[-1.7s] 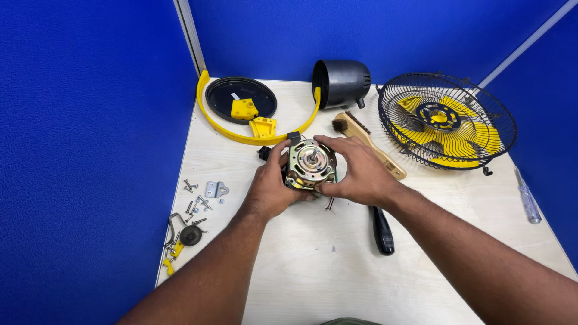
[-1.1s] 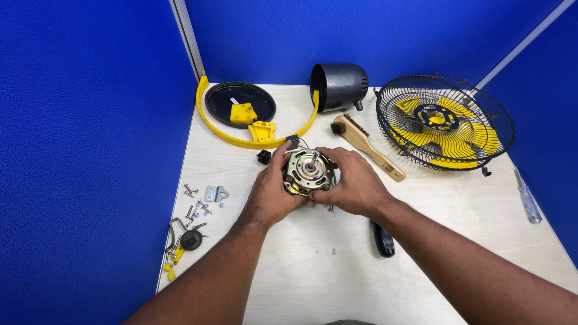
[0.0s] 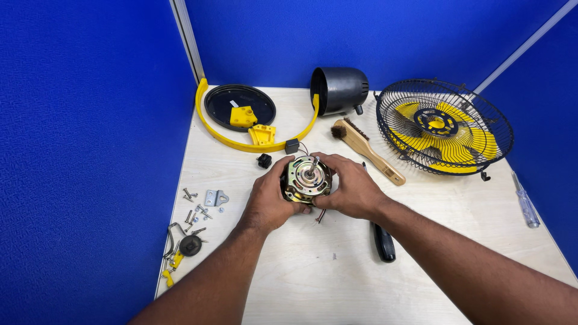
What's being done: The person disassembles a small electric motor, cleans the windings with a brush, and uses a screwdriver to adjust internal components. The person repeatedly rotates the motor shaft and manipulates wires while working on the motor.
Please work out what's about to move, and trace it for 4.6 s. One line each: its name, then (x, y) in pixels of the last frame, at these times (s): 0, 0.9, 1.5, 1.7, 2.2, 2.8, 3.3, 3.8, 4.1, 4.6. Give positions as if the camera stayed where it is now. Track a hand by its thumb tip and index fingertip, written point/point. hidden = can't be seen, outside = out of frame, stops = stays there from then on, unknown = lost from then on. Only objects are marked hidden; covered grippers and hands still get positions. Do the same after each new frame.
left hand: (312, 215)/(295, 160) (313, 210)/(297, 151) (215, 226)/(191, 207) (219, 242)/(195, 221) (228, 240)/(211, 219) (318, 174)/(285, 176) (316, 187)/(287, 180) (317, 185)/(290, 182) stops
right hand: (318, 206)/(316, 157) (305, 214)/(325, 161) (336, 254)/(334, 225) (332, 256)/(329, 232) (335, 259)/(330, 236) (342, 261)/(333, 238) (341, 259)/(339, 242) (339, 256)/(339, 242) (336, 250)/(341, 245) (336, 247)/(343, 244)

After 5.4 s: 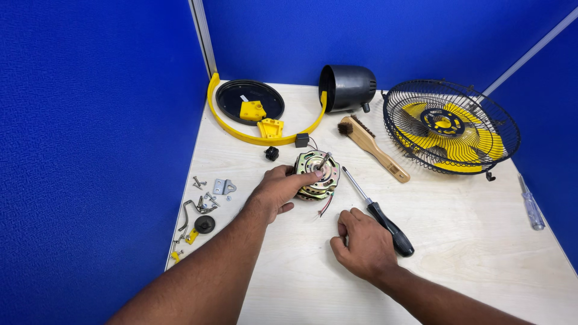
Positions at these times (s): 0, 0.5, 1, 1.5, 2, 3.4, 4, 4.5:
wooden cleaning brush: (372, 147) (372, 147) (372, 147) (372, 147) (372, 147) (360, 138) (336, 157) (342, 164)
left hand: (320, 174)/(301, 177) (319, 176)/(300, 178) (318, 177)/(300, 179) (319, 178)/(300, 179) (320, 179)/(300, 178) (327, 188)/(298, 159) (325, 186)/(300, 163) (323, 205)/(301, 148)
right hand: (338, 241)/(346, 237) (337, 243)/(347, 239) (338, 244)/(346, 241) (339, 243)/(347, 239) (338, 242)/(347, 240) (381, 161)/(374, 151) (353, 174)/(355, 157) (351, 190)/(352, 172)

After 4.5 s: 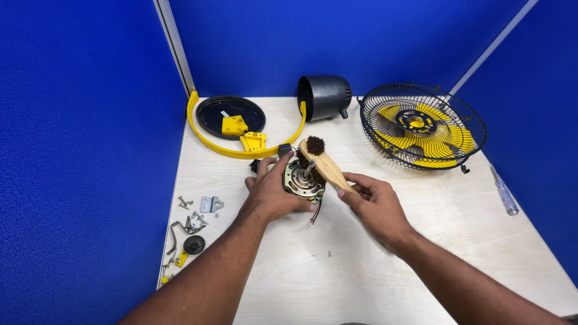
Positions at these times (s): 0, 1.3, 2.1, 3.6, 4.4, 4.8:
metal electric fan motor with wires: (303, 180) (309, 178) (307, 177) (305, 176) (307, 168) (305, 168)
wooden cleaning brush: (328, 169) (336, 178) (341, 182) (338, 164) (335, 156) (345, 148)
left hand: (313, 212)/(286, 158) (322, 204)/(290, 158) (311, 207)/(290, 158) (296, 194)/(297, 136) (323, 192)/(287, 149) (315, 189)/(281, 141)
right hand: (339, 194)/(338, 176) (350, 204)/(350, 186) (354, 206)/(346, 198) (352, 181)/(344, 180) (350, 175)/(344, 171) (361, 169)/(357, 162)

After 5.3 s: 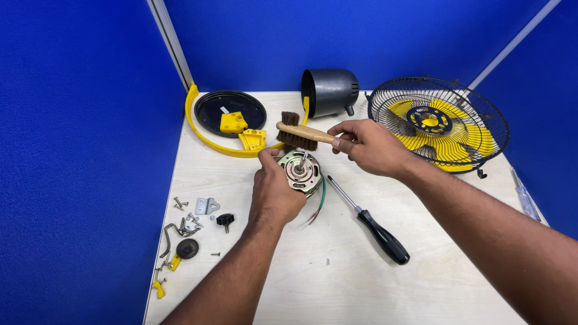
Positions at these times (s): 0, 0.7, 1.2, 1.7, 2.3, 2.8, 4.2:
metal electric fan motor with wires: (301, 172) (298, 171) (299, 174) (289, 178) stops
wooden cleaning brush: (312, 135) (330, 151) (354, 161) (353, 167) stops
left hand: (309, 192)/(273, 152) (315, 191)/(281, 148) (315, 198)/(272, 153) (212, 253)/(191, 242) (208, 226)/(182, 202) (204, 218)/(189, 217) (299, 197)/(292, 201)
right hand: (333, 144)/(330, 137) (351, 168)/(348, 148) (379, 191)/(362, 171) (307, 233)/(295, 228) (296, 250)/(286, 247) (309, 249)/(299, 245) (314, 199)/(314, 193)

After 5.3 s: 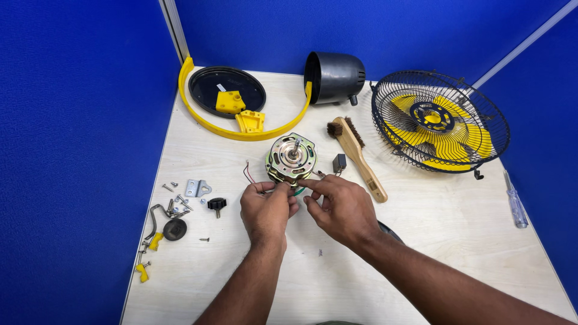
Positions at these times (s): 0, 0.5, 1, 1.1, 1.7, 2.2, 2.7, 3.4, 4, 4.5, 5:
left hand: (286, 184)/(277, 186) (238, 193)/(234, 198) (182, 218)/(178, 204) (184, 221)/(177, 209) (188, 220)/(179, 216) (191, 216)/(179, 211) (238, 203)/(237, 196) (276, 193)/(272, 197) (278, 193)/(278, 190) (278, 195)/(276, 196) (282, 204)/(280, 199)
right hand: (309, 202)/(302, 185) (305, 217)/(304, 210) (309, 229)/(305, 223) (311, 228)/(308, 223) (319, 239)/(315, 236) (321, 251)/(318, 247) (328, 243)/(326, 240) (291, 194)/(289, 202) (305, 203)/(296, 201) (326, 202)/(310, 193) (318, 207)/(308, 195)

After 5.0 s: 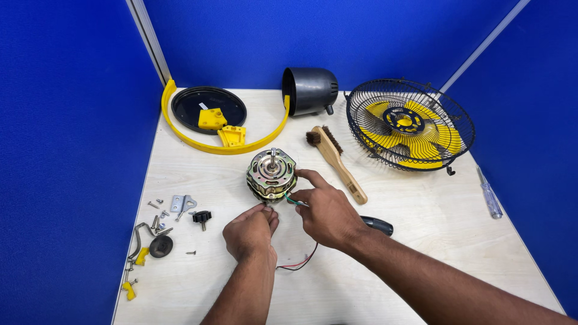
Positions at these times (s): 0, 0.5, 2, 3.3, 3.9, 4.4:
black-handled screwdriver: (370, 223) (370, 223) (370, 223) (349, 166) (297, 167) (282, 168)
left hand: (267, 211)/(265, 207) (268, 208)/(262, 206) (263, 175)/(264, 193) (264, 173)/(260, 191) (263, 172)/(258, 192) (265, 171)/(264, 192)
right hand: (300, 211)/(291, 200) (301, 214)/(292, 203) (301, 208)/(296, 199) (349, 163)/(357, 119) (305, 160)/(309, 113) (291, 161)/(277, 106)

